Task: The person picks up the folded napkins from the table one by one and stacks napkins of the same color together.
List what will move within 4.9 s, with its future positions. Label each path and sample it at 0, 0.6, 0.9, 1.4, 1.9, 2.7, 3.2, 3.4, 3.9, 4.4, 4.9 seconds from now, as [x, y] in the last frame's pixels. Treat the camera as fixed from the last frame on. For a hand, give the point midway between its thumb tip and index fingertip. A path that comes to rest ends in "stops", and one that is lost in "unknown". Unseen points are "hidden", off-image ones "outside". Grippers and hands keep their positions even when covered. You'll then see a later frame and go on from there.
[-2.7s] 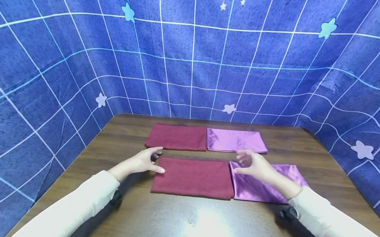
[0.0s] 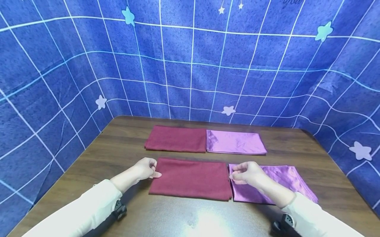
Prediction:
folded burgundy napkin: [192, 178] [191, 178] [191, 178] [191, 178] [191, 175] [190, 168] [189, 162] [189, 160] [188, 157] [186, 150] [187, 144]
left hand: [153, 173] [153, 174] [153, 174] [153, 172] [154, 168] [154, 160] [152, 156] [151, 154] [149, 151] [149, 143] [151, 138]
right hand: [229, 173] [224, 174] [222, 174] [219, 174] [219, 170] [217, 162] [216, 158] [215, 155] [215, 152] [214, 145] [214, 140]

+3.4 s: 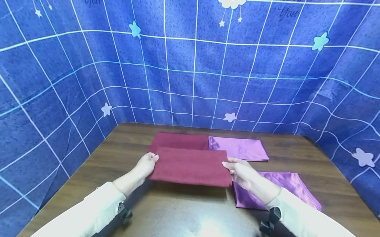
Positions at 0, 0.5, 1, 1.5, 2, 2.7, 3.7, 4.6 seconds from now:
folded burgundy napkin: [191, 166] [190, 163] [189, 156] [190, 150] [189, 145] [185, 138] [181, 133] [179, 137]
left hand: [154, 160] [153, 156] [153, 149] [154, 144] [155, 140] [153, 133] [149, 128] [150, 131]
right hand: [218, 161] [217, 158] [216, 151] [216, 146] [215, 141] [210, 133] [204, 130] [200, 134]

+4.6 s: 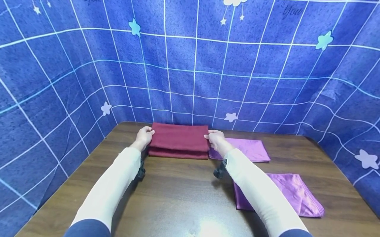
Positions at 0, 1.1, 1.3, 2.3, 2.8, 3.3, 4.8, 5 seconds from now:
right hand: [201, 134] [201, 138] [201, 139] [200, 139] [201, 139] [203, 138] [217, 138] [219, 137]

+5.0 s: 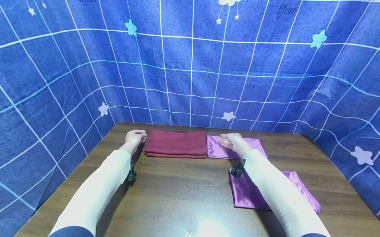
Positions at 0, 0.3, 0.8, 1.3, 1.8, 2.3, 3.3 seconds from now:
left hand: [141, 133] [140, 133] [143, 133] [152, 133] [164, 134] [175, 137] [192, 138]
right hand: [217, 136] [221, 137] [228, 137] [232, 138] [238, 138] [243, 141] [252, 143]

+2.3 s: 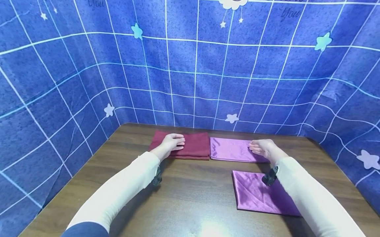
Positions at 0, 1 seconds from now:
left hand: [179, 138] [196, 139]
right hand: [246, 143] [255, 145]

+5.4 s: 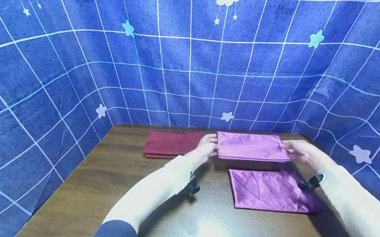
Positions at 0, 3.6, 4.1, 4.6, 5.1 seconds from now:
folded purple satin napkin: [251, 146] [270, 186] stops
left hand: [214, 142] [228, 179] [228, 183] [227, 183] [220, 179]
right hand: [274, 145] [299, 183] [304, 187] [308, 184] [306, 176]

